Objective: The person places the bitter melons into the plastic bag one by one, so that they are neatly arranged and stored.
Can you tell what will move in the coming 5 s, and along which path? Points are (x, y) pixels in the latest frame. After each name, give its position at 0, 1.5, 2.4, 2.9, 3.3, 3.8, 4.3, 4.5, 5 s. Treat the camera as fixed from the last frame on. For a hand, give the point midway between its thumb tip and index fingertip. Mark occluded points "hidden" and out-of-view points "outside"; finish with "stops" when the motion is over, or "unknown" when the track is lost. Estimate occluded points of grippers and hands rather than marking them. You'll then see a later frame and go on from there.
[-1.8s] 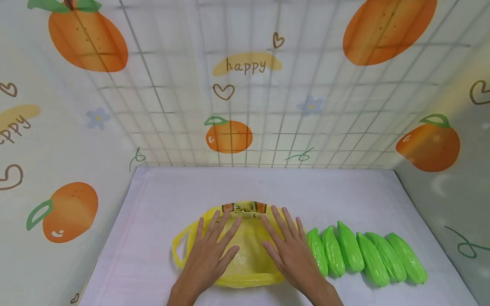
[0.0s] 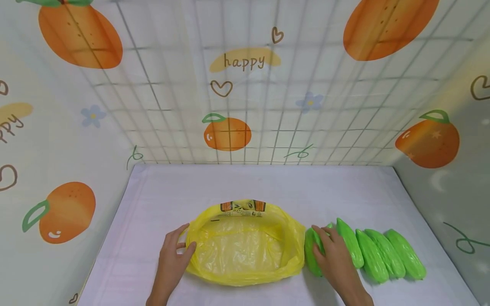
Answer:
green bitter melon: (314, 252) (311, 251) (319, 241) (323, 231) (317, 228) (300, 228) (278, 231) (269, 234) (247, 239)
right hand: (325, 230) (318, 233) (330, 223) (335, 214) (330, 211) (312, 211) (289, 215) (280, 217) (259, 222)

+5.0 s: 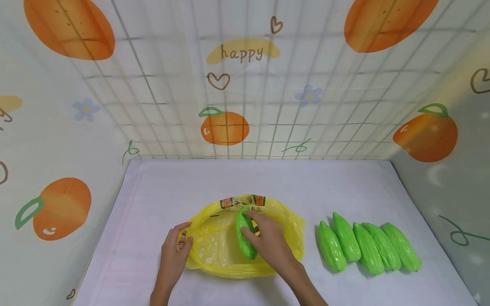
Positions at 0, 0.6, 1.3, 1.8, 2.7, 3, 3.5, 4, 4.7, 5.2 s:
green bitter melon: (246, 234) (228, 234) (215, 233) (213, 233) (210, 235) stops
right hand: (257, 217) (241, 215) (231, 217) (231, 220) (226, 218) (231, 219) (240, 222) (280, 223) (326, 222) (338, 227)

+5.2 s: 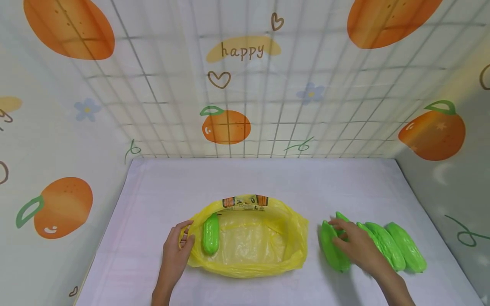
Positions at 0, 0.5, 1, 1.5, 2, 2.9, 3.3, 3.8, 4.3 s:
green bitter melon: (334, 247) (333, 247) (328, 248) (325, 248) (325, 248) (323, 247) (324, 241) (322, 235) (319, 231)
right hand: (341, 227) (341, 230) (335, 233) (332, 232) (332, 233) (331, 231) (333, 225) (331, 220) (327, 216)

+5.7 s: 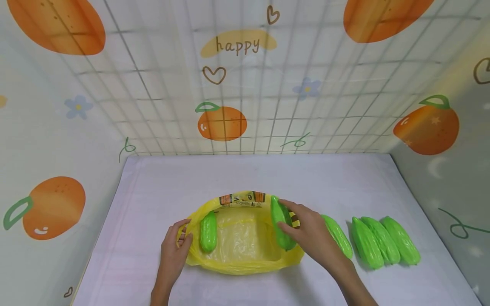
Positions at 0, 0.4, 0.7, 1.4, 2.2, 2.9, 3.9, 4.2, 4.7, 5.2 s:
green bitter melon: (283, 224) (267, 228) (256, 229) (239, 227) (227, 227) stops
right hand: (291, 209) (276, 212) (266, 215) (251, 212) (243, 210) (241, 213) (245, 213) (248, 213) (267, 225) (305, 218)

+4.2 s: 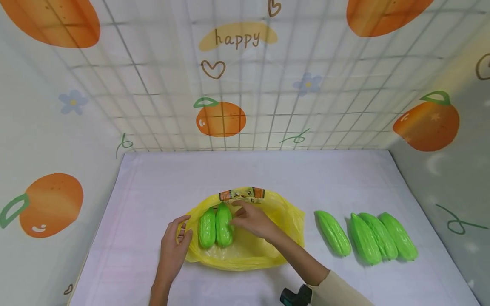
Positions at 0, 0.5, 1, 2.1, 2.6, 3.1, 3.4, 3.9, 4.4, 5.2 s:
green bitter melon: (334, 233) (334, 233) (334, 233) (334, 233) (332, 233) (332, 232) (332, 231) (331, 226) (324, 221) (303, 215)
right hand: (247, 210) (266, 221) (304, 215) (343, 215) (340, 218) (340, 217) (341, 216) (339, 210) (334, 203) (316, 198)

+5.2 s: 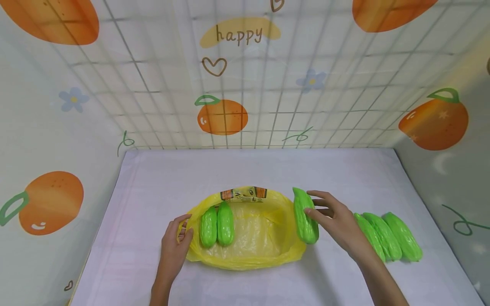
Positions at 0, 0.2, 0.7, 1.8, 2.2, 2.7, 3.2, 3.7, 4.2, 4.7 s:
green bitter melon: (305, 216) (298, 216) (280, 219) (251, 222) (244, 219) (241, 220) stops
right hand: (318, 198) (311, 198) (293, 202) (263, 204) (259, 202) (256, 203) (257, 206) (258, 205) (259, 203) (260, 201)

